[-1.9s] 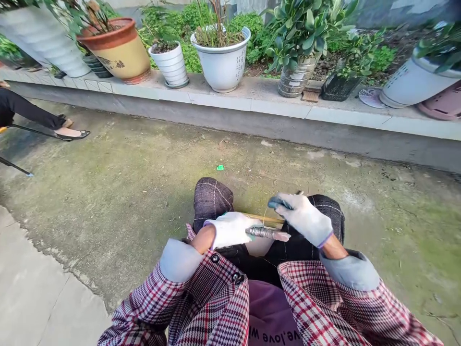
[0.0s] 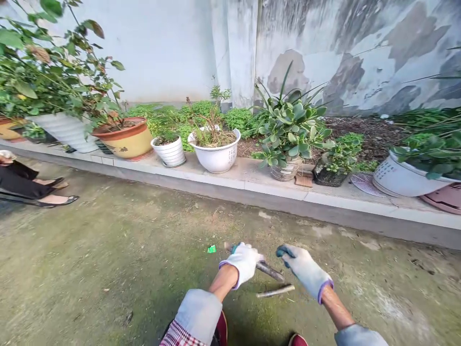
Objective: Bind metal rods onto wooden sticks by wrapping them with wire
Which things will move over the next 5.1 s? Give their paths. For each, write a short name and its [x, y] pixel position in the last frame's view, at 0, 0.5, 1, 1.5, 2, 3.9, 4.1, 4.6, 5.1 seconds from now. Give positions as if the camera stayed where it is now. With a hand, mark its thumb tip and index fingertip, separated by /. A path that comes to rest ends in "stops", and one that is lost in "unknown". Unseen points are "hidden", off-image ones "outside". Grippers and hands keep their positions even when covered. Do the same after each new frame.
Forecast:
thick wire-wrapped wooden stick: [256, 263] [263, 260] [265, 266] [263, 266] [256, 257] [258, 256] [244, 227] [258, 240] [260, 242]
thin wire-wrapped wooden stick: [276, 291] [272, 285] [267, 280] [273, 283] [278, 280] [294, 265] [278, 264] [276, 272] [263, 286]
thin metal wire: hidden [272, 255] [273, 254] hidden hidden hidden [266, 242] [272, 242] [267, 259]
left hand: [254, 264]/[260, 263] [257, 262]/[263, 259] [259, 269]/[264, 266] [256, 271]/[262, 269] [252, 258]/[255, 257] [262, 265]/[261, 255] [253, 235]/[255, 225] [262, 254]/[267, 237] [263, 260]/[271, 239]
right hand: [279, 256]/[277, 259] [278, 254]/[276, 256] [281, 251]/[278, 253] [275, 258]/[276, 262] [271, 265]/[269, 270] [288, 243]/[285, 244] [288, 245]/[285, 247] [281, 248]/[272, 254] [276, 257]/[274, 269]

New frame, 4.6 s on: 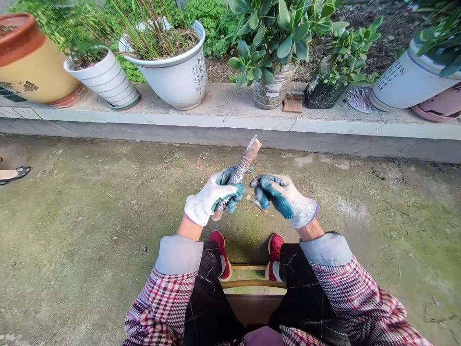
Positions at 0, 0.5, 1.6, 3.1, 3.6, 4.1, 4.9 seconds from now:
thick wire-wrapped wooden stick: [237, 177] [239, 178] [239, 178] hidden [236, 179] [247, 196] [226, 170]
thin wire-wrapped wooden stick: [256, 203] [243, 217] [240, 227] [263, 216] [254, 205] [264, 206] [264, 183]
thin metal wire: [252, 176] [246, 194] [248, 192] hidden hidden hidden [245, 173]
right hand: [261, 180]/[253, 188] [255, 190]/[255, 200] [253, 194]/[255, 203] [258, 194]/[255, 197] [250, 198]/[248, 201] [255, 192]/[257, 194] [259, 177]/[255, 175]

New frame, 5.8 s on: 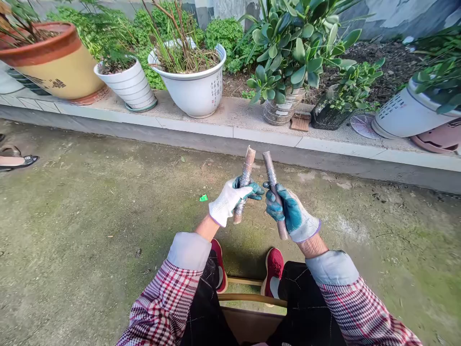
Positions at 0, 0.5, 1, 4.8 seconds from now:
thick wire-wrapped wooden stick: [244, 184] [248, 190] [232, 187] [165, 182]
thin wire-wrapped wooden stick: [275, 195] [280, 190] [285, 190] [299, 200]
left hand: [258, 189]/[254, 185] [263, 200]/[261, 196] [250, 193]/[247, 194] [167, 165]/[170, 173]
right hand: [276, 186]/[266, 186] [275, 187]/[276, 191] [268, 190]/[272, 189] [291, 185]/[293, 180]

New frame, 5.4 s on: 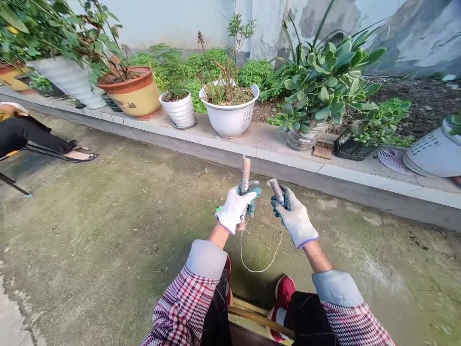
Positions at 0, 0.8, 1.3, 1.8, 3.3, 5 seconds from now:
thick wire-wrapped wooden stick: [244, 192] [228, 187] [212, 188] [205, 182] [240, 191] [271, 216]
thin wire-wrapped wooden stick: [279, 197] [266, 210] [299, 202] [323, 211] [298, 212] [273, 244]
thin metal wire: [259, 270] [265, 273] [258, 202] [263, 200] [273, 208] hidden
left hand: [259, 190]/[255, 183] [244, 186]/[244, 182] [221, 172]/[223, 173] [217, 176]/[215, 175] [254, 195]/[251, 192] [271, 226]/[270, 224]
right hand: [272, 202]/[276, 186] [276, 215]/[267, 221] [291, 208]/[296, 208] [314, 211]/[312, 213] [295, 201]/[294, 200] [283, 222]/[281, 222]

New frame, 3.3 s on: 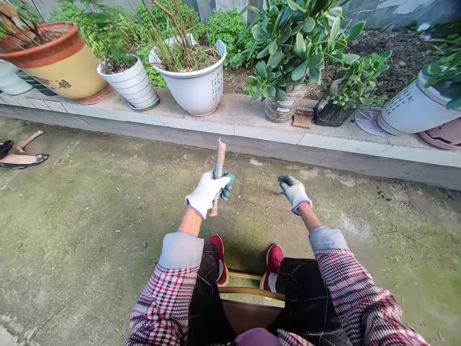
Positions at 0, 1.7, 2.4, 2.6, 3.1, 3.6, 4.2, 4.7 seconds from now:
thick wire-wrapped wooden stick: [217, 178] [254, 199] [255, 202] [249, 188] [238, 187] [252, 197] [252, 190] [253, 189]
thin wire-wrapped wooden stick: [282, 188] [258, 226] [259, 228] [259, 220] [258, 222] [262, 215] [256, 216] [261, 216]
left hand: [233, 179]/[230, 177] [255, 209]/[254, 206] [256, 211]/[254, 209] [255, 202]/[258, 198] [241, 197]/[241, 195] [254, 212]/[256, 208] [257, 204]/[258, 203] [255, 204]/[254, 203]
right hand: [279, 179]/[277, 177] [266, 202]/[265, 202] [261, 201]/[263, 205] [266, 191]/[263, 194] [257, 204]/[254, 205] [265, 196]/[265, 200] stops

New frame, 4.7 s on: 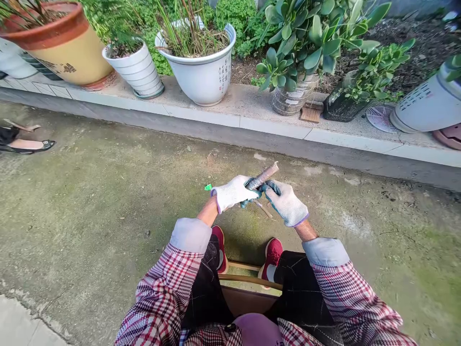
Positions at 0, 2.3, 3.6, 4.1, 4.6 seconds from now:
thick wire-wrapped wooden stick: [256, 182] [255, 185] [244, 190] [250, 180] [260, 187]
thin wire-wrapped wooden stick: [264, 209] [282, 211] [263, 204] [264, 205] hidden
left hand: [258, 196]/[257, 195] [261, 192]/[258, 190] [247, 194]/[246, 192] [252, 191]/[253, 191] [255, 193]/[256, 194]
right hand: [266, 189]/[270, 196] [267, 187]/[266, 190] [263, 198]/[261, 200] [262, 196]/[260, 201] [274, 185]/[273, 189]

